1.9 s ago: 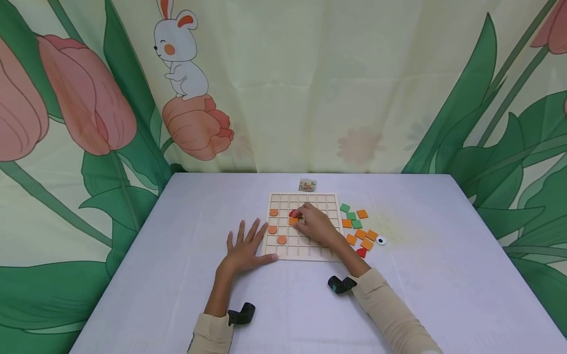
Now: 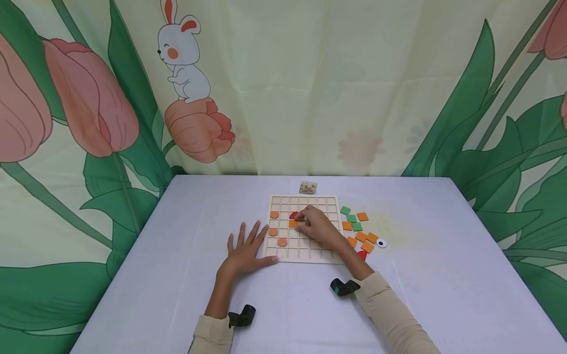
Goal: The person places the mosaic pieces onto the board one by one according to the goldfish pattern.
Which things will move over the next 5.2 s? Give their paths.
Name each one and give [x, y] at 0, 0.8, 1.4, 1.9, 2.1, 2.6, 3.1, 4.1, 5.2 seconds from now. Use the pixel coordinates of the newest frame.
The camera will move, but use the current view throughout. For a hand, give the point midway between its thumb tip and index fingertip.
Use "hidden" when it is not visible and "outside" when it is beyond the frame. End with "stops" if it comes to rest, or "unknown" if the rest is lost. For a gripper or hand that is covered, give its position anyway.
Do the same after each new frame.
white eye tile: [381, 243] hidden hidden [382, 243] [381, 242] [379, 241] [366, 236] [325, 229] [294, 232]
right hand: [298, 225] [332, 226] [377, 238] [385, 247] [384, 245] [383, 245] [370, 240] [327, 231] [297, 235]

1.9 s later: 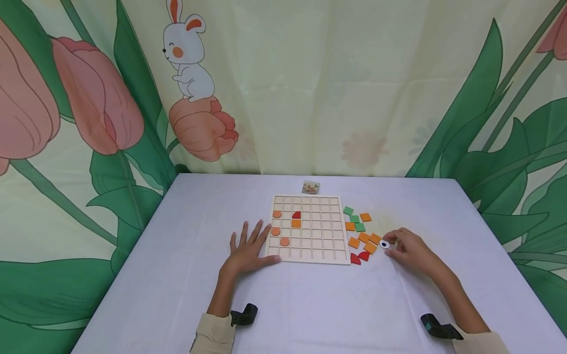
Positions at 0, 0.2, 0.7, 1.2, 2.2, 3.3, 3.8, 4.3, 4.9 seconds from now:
white eye tile: [384, 244] [384, 243] [382, 242] [369, 237] [327, 229] [297, 232] stops
right hand: [388, 248] [387, 246] [386, 246] [373, 240] [330, 231] [299, 234] stops

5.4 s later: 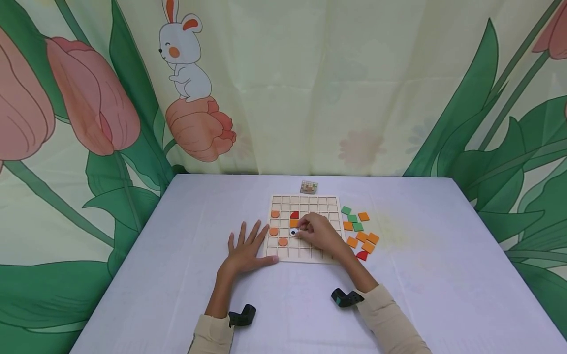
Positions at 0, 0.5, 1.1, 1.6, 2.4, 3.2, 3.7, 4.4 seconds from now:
red quarter-circle tile: [355, 259] [355, 259] [355, 259] [353, 255] [352, 252] [356, 249] stops
right hand: [299, 232] [318, 233] [347, 251] [353, 259] [355, 256] [359, 254] stops

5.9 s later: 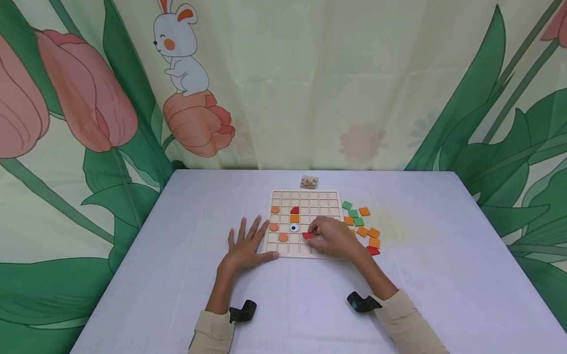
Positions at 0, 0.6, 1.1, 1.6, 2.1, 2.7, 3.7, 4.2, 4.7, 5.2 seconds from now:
red quarter-circle tile: [307, 235] [295, 236] stops
right hand: [311, 240] [298, 240] [298, 240] [299, 240] [299, 240] [310, 228] [372, 213] stops

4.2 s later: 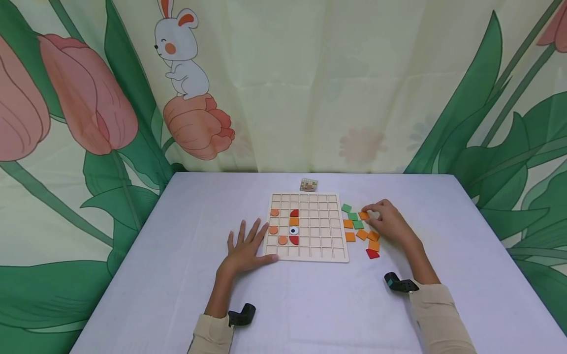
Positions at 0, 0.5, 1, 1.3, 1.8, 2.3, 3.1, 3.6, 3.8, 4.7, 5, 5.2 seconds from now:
orange square tile: [363, 215] [364, 215] [365, 216] [363, 214] [345, 214] [318, 219] [304, 221] stops
right hand: [368, 216] [370, 218] [370, 219] [368, 217] [349, 215] [322, 220] [308, 223] [307, 223] [307, 223] [318, 220] [331, 220] [341, 222]

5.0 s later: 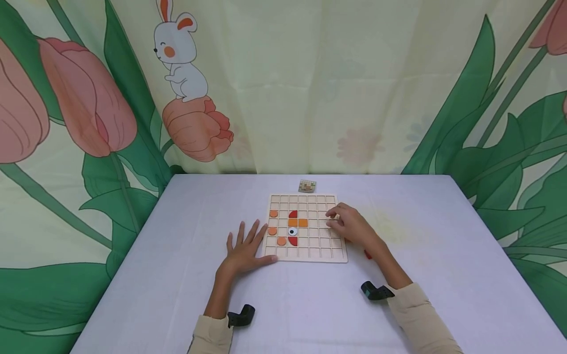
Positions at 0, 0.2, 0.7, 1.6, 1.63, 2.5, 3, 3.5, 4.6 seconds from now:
orange square tile: hidden hidden [347, 224] [347, 224] [347, 224] [326, 230] [313, 231] [303, 231] [303, 231]
right hand: [330, 221] [339, 223] [350, 226] [351, 227] [351, 227] [329, 232] [315, 233] [307, 232] [306, 233]

